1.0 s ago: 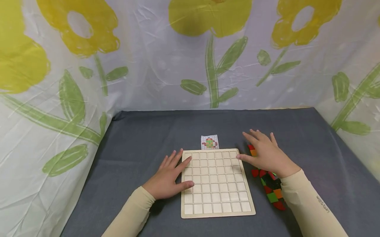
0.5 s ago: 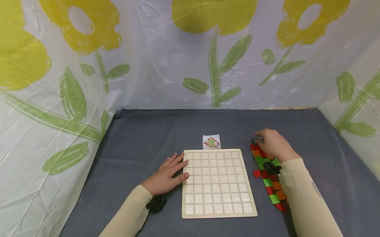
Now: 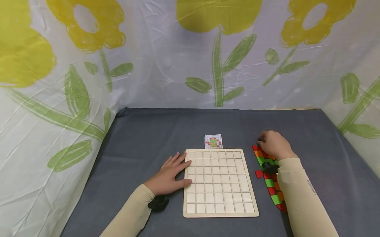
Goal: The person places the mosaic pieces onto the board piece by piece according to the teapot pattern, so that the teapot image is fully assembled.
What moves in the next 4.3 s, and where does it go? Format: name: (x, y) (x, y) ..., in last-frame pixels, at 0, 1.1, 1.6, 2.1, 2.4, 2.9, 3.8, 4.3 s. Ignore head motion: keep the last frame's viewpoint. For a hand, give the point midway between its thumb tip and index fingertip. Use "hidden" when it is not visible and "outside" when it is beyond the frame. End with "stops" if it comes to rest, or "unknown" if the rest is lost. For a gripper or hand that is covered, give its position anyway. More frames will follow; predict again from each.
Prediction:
blue semicircle tile: (259, 142) hidden hidden (216, 151) (214, 155) stops
right hand: (252, 141) (245, 139) (224, 146) (211, 154) (209, 155) (208, 157) (226, 149) (243, 149)

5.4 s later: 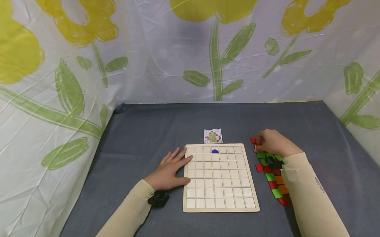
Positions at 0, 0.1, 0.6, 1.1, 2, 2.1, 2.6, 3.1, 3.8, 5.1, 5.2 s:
orange square tile: (257, 147) (257, 148) (257, 147) (243, 144) (216, 153) (215, 153) (215, 156) stops
right hand: (250, 149) (249, 149) (250, 146) (236, 145) (212, 154) (210, 154) (209, 155) (209, 155) (209, 156) (242, 139) (245, 139)

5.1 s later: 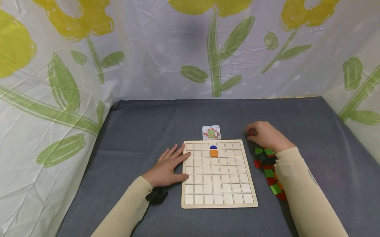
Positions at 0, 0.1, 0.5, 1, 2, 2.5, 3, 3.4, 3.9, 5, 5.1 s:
red quarter-circle tile: (252, 135) (252, 136) (252, 136) (251, 137) (235, 139) (227, 146) (222, 151) stops
right hand: (240, 135) (244, 135) (245, 137) (244, 139) (230, 141) (222, 147) (217, 151) (215, 153) (216, 154) (244, 137) (246, 137)

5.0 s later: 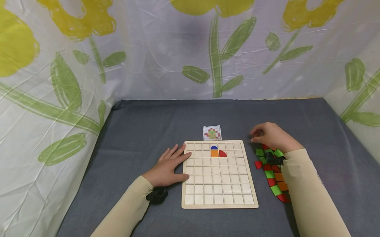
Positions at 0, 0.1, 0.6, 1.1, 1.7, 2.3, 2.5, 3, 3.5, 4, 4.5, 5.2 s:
red quarter-circle tile: hidden hidden (261, 139) (258, 139) (238, 140) (215, 146) (210, 149) (208, 153) stops
right hand: (244, 138) (247, 138) (253, 140) (249, 140) (235, 140) (212, 145) (207, 148) (203, 151) (201, 153) (201, 153) (202, 153) (218, 148)

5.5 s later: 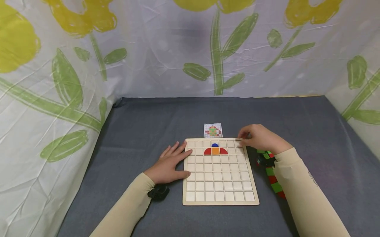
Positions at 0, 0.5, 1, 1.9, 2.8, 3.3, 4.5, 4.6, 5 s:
green square tile: (260, 150) (260, 150) (260, 149) (250, 148) (227, 157) stops
right hand: (233, 141) (239, 144) (250, 149) (245, 149) (225, 157) (222, 158) (222, 159) (222, 159) (229, 152)

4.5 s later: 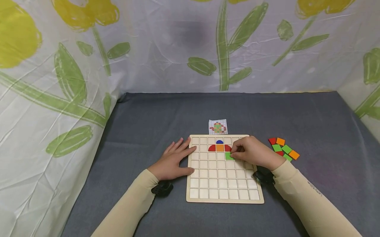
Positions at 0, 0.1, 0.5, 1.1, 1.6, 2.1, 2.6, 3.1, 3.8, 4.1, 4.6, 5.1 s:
green square tile: (277, 148) (277, 148) (277, 148) (277, 148) (277, 148) (276, 148) (270, 148) (266, 149) (256, 147) (249, 145) (235, 143) (222, 152)
right hand: (226, 156) (227, 156) (234, 150) (255, 143) (269, 145) (269, 148) (263, 148) (259, 150) (250, 149) (244, 146) (229, 143) (218, 150)

